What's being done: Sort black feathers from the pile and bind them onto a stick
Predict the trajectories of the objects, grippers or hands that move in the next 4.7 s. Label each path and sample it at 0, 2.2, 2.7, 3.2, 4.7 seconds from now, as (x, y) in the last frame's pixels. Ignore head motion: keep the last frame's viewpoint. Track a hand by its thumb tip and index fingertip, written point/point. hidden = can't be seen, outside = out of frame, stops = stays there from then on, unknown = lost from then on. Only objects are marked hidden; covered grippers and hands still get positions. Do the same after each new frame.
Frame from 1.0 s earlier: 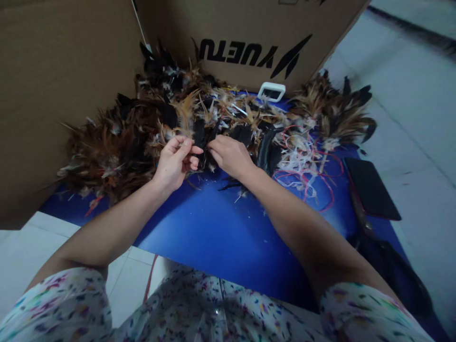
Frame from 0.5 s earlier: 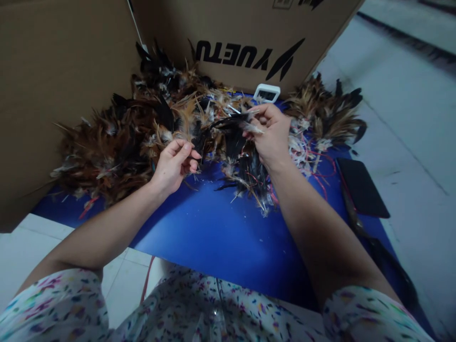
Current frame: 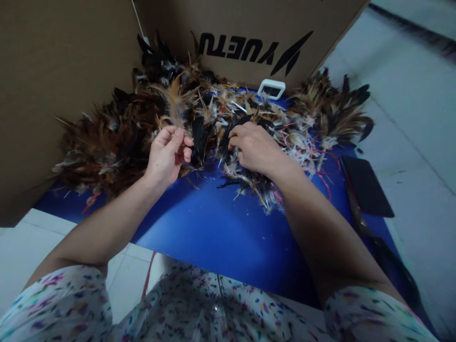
small bunch of brown feathers: (175, 105) (208, 127) (237, 156) (257, 192) (243, 160)
left hand: (189, 123)/(181, 136) (210, 151)/(203, 157) (231, 178)/(221, 182) (240, 203)/(232, 209) (231, 181)/(220, 187)

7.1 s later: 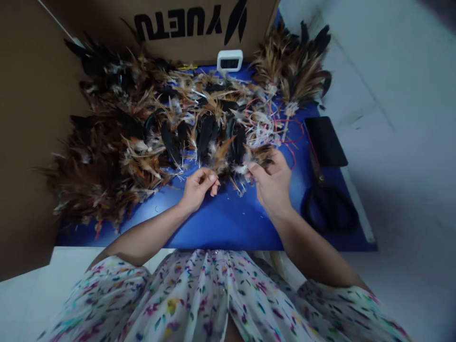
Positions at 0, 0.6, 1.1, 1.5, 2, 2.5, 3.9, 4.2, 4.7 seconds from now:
small bunch of brown feathers: (221, 157) (228, 162) (228, 161) (207, 154) (180, 145) (177, 143) (189, 144) (189, 144) (193, 145)
long glossy black feather: (232, 136) (232, 136) (232, 136) (232, 136) (232, 136) (232, 136) (232, 136) (232, 136) (220, 135)
dark brown feather with white down: (259, 159) (259, 161) (251, 172) hidden hidden hidden hidden hidden hidden
right hand: (247, 164)/(256, 152) (249, 165)/(259, 155) (243, 175)/(254, 166) (169, 191)/(147, 186) (198, 152)/(196, 149) (201, 143)/(201, 146) (237, 164)/(235, 166) (238, 162)/(244, 161) (236, 156)/(234, 155)

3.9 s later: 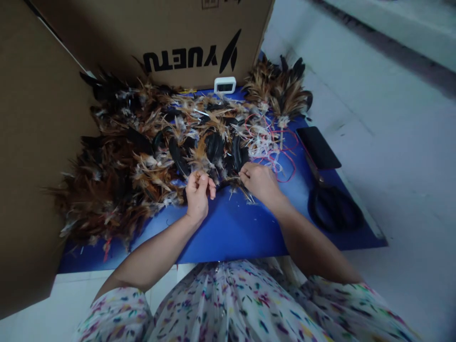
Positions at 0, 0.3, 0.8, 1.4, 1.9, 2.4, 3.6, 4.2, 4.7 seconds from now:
small bunch of brown feathers: (200, 156) (201, 156) (205, 156) (208, 157) (228, 167) (231, 171) (230, 171) (233, 171) (236, 176)
left hand: (208, 173)/(203, 180) (208, 173)/(203, 179) (211, 176)/(207, 182) (214, 176)/(208, 181) (227, 186)/(222, 191) (230, 190)/(227, 193) (228, 189)/(224, 192) (226, 188)/(225, 195) (227, 189)/(226, 196)
right hand: (243, 173)/(241, 175) (244, 171)/(249, 170) (242, 165)/(240, 164) (239, 180)/(236, 182) (232, 181)/(236, 179) (232, 187)/(238, 187) (230, 186)/(236, 188) (229, 190)/(234, 189) (229, 190)/(235, 194)

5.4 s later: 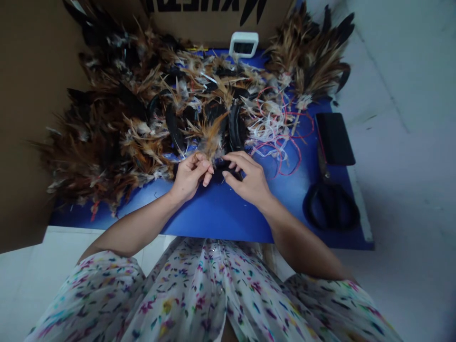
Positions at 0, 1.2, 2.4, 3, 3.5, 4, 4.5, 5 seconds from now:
small bunch of brown feathers: (212, 139) (209, 139) (223, 148) (234, 157) (223, 147) (222, 148) (220, 146) (219, 147)
left hand: (212, 161)/(204, 165) (211, 159)/(204, 165) (218, 165)/(214, 172) (220, 169)/(217, 175) (217, 164)/(212, 172) stops
right hand: (227, 172)/(220, 160) (225, 172)/(228, 178) (218, 178)/(221, 175) (223, 172)/(229, 176) (233, 159)/(229, 167) (221, 173)/(219, 173) (227, 166)/(229, 170) (229, 165)/(232, 167)

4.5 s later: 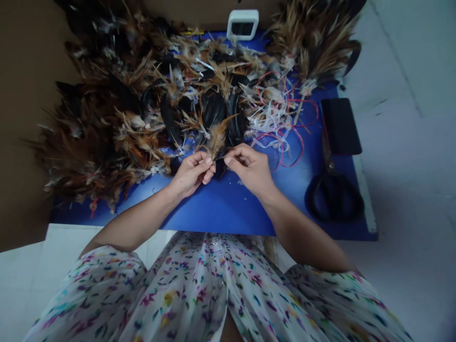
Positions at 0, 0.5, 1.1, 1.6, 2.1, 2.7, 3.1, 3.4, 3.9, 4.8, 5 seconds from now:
small bunch of brown feathers: (217, 138) (216, 138) (210, 133) (209, 132) (203, 130) (193, 126) (191, 125) (190, 125) (188, 122) (188, 118) (181, 120)
long glossy black feather: (232, 111) (232, 111) (232, 111) (232, 111) (250, 123) (243, 127) stops
small thin brown feather: (225, 157) (227, 157) (229, 158) (218, 192) stops
left hand: (217, 159)/(209, 164) (215, 159)/(208, 164) (213, 156)/(204, 161) (211, 155)/(203, 160) (208, 151)/(200, 158) (201, 143)/(194, 153) (199, 141)/(193, 151) (197, 141)/(192, 151) (196, 138)/(190, 149) (195, 141)/(188, 149) (192, 139)/(187, 146)
right hand: (225, 158)/(227, 163) (227, 157)/(230, 159) (232, 158)/(233, 162) (229, 167)/(224, 165) (228, 162)/(225, 163) (225, 158)/(222, 147) (209, 159)/(212, 157) (214, 156)/(217, 160) (218, 161)/(221, 158) (203, 163)/(201, 162) (211, 148)/(208, 151)

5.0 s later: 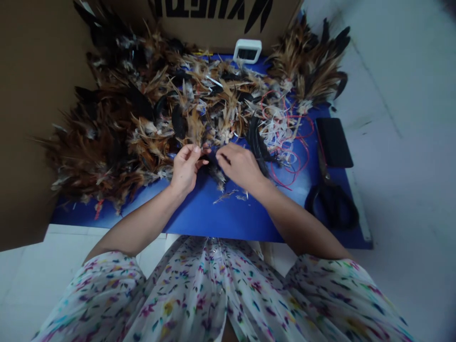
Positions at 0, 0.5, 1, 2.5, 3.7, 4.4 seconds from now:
right hand: (219, 155)/(215, 158) (222, 136)/(222, 134) (219, 145)/(213, 144) (230, 138)/(232, 132) (226, 154)/(224, 153) (231, 150)/(225, 151)

